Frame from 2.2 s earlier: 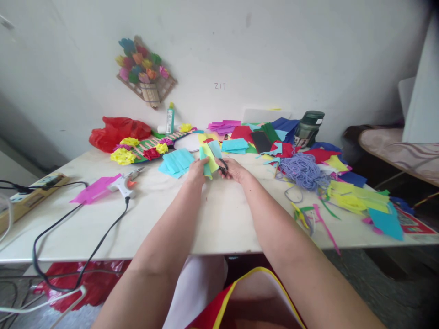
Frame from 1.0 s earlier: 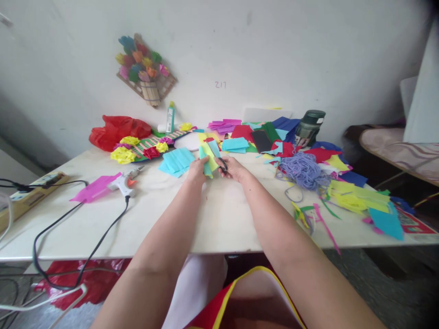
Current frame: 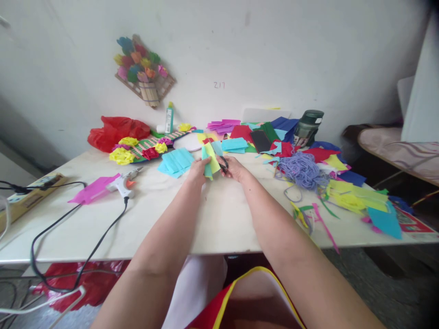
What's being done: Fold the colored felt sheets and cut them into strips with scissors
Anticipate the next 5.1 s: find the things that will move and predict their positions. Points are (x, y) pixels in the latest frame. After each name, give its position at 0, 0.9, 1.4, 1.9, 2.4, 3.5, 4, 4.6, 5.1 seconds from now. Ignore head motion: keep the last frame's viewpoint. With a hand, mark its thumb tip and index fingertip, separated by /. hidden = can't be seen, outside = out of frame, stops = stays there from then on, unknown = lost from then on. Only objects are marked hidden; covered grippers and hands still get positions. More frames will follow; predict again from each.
black-handled scissors: (222, 163) (222, 163) (223, 162) (223, 163) (223, 163) (223, 163) (227, 158) (217, 160) (253, 149)
yellow square sheet: (212, 158) (213, 159) (214, 159) (214, 160) (215, 160) (214, 160) (213, 159) (195, 157) (203, 155)
light blue square sheet: (207, 163) (207, 164) (208, 164) (208, 163) (209, 164) (208, 163) (208, 162) (189, 157) (198, 160)
narrow light blue offcut strip: (217, 149) (218, 148) (220, 148) (219, 149) (220, 149) (222, 151) hidden hidden (270, 168)
left hand: (212, 157)/(210, 157) (213, 158)/(211, 157) (214, 158)/(213, 158) (215, 158)/(213, 158) (215, 159)/(213, 159) (214, 159)/(213, 158) (213, 157)/(211, 157) (196, 152)/(192, 157) (203, 151)/(200, 154)
right hand: (214, 157)/(219, 164) (215, 155)/(218, 164) (216, 155)/(220, 164) (217, 155)/(221, 164) (217, 154)/(221, 164) (214, 155)/(220, 163) (221, 150)/(224, 159) (211, 154)/(212, 158) (248, 153)/(249, 155)

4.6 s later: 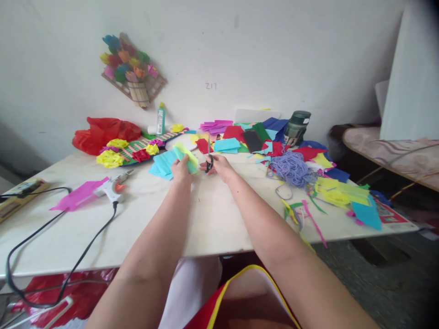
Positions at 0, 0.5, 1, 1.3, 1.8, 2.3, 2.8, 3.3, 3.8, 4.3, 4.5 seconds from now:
black-handled scissors: (209, 161) (245, 150) (232, 163) (239, 166) stops
yellow square sheet: (188, 158) (196, 156) (202, 157) (207, 160) (211, 160) (211, 158) (207, 160) (205, 159) (206, 159) stops
light blue square sheet: (182, 159) (191, 161) (197, 162) (202, 162) (206, 161) (204, 159) hidden hidden hidden hidden hidden
left hand: (188, 153)/(184, 158) (195, 153)/(193, 155) (203, 156)/(199, 159) (209, 159)/(203, 161) (211, 162)/(203, 155) unknown
right hand: (203, 155)/(205, 159) (241, 154)/(241, 155) (232, 163)/(235, 161) (216, 153)/(218, 162) unknown

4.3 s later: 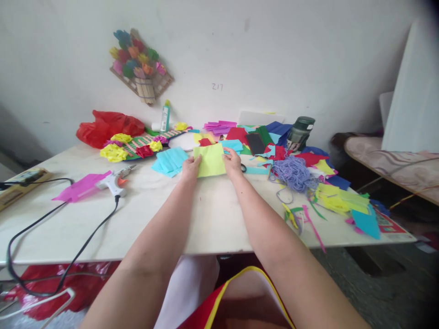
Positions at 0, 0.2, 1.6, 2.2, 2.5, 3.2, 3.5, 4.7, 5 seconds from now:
yellow square sheet: (210, 160) (211, 160) (215, 160) (217, 158) (216, 157) (215, 161) (214, 163) (213, 164) (216, 167)
light blue square sheet: hidden hidden (213, 175) (203, 167) (200, 163) (171, 157) stops
left hand: (203, 154)/(203, 157) (204, 154)/(204, 157) (201, 155)/(205, 156) (205, 156)/(202, 160) (200, 153)/(198, 158) (155, 156)/(158, 156) (155, 155)/(157, 154) (206, 160)/(203, 160) (208, 163)/(205, 167)
right hand: (223, 155)/(222, 149) (223, 155)/(222, 150) (226, 153)/(227, 158) (229, 153)/(230, 157) (228, 153)/(229, 156) (226, 155)/(228, 159) (225, 156)/(226, 159) (229, 156)/(228, 158) (231, 166)/(232, 162)

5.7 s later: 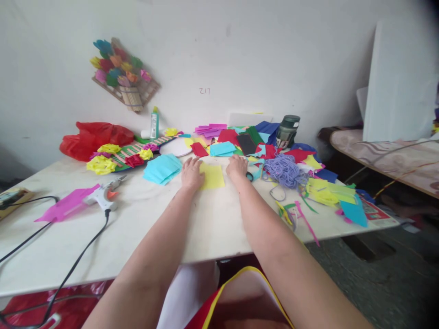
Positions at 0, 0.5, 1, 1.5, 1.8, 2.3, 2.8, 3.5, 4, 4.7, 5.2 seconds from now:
long folded light blue sheet: (223, 149) (223, 149) (223, 149) (219, 148) (219, 143) (194, 158) (209, 168) (207, 162) (208, 168) (207, 165) (204, 165)
left hand: (202, 173)/(204, 162) (208, 171)/(214, 166) (212, 174)/(214, 170) (212, 174)/(214, 170) (209, 162)/(212, 164) (190, 156)/(192, 162) (199, 164)/(202, 163) (202, 165)/(201, 166) (201, 164)/(199, 168) (203, 168)/(200, 162) (197, 167)/(197, 161)
right hand: (231, 165)/(228, 162) (223, 165)/(222, 163) (222, 160)/(218, 158) (226, 155)/(222, 146) (214, 156)/(212, 145) (199, 177)/(191, 170) (222, 151)/(212, 159) (214, 160)/(215, 160) (213, 165)/(214, 166) (213, 163)/(212, 164) (215, 163)/(214, 162)

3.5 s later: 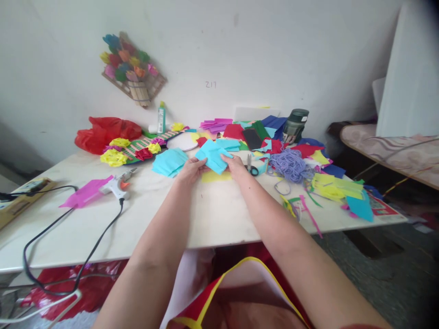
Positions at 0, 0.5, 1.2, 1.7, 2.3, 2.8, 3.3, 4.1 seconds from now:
long folded light blue sheet: (213, 155) (214, 161) (213, 158) (211, 158) (211, 158) (211, 159) (205, 162) (211, 156)
left hand: (208, 159)/(207, 160) (207, 158)/(205, 161) (209, 162)/(205, 156) (203, 161)/(203, 155) (206, 162)/(206, 157) (208, 163)/(207, 157) (211, 160)/(210, 156) (203, 157)/(199, 153)
right hand: (219, 154)/(221, 154) (219, 158)/(219, 160) (218, 157)/(217, 158) (220, 157)/(219, 156) (221, 157)/(221, 147) (221, 157)/(217, 151) (210, 158)/(208, 155) (232, 153)/(232, 146)

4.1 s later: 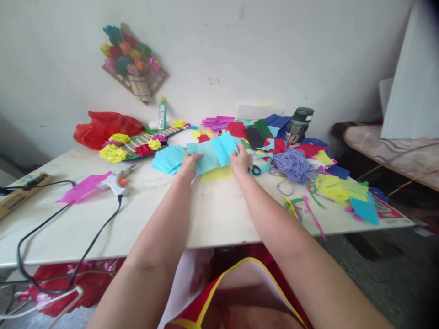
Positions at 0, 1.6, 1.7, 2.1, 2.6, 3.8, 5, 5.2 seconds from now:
yellow square sheet: (218, 174) (218, 174) (218, 174) (218, 174) (218, 174) (218, 174) (185, 145) (181, 138)
long folded light blue sheet: (213, 154) (217, 163) (217, 163) (224, 161) (224, 160) (229, 158) (234, 152) (235, 157)
right hand: (234, 151)/(234, 144) (232, 163)/(235, 158) (236, 161)/(236, 160) (257, 150)/(255, 147) (232, 150)/(229, 146) (217, 154)/(212, 152) (222, 149)/(219, 146) (208, 164)/(202, 155)

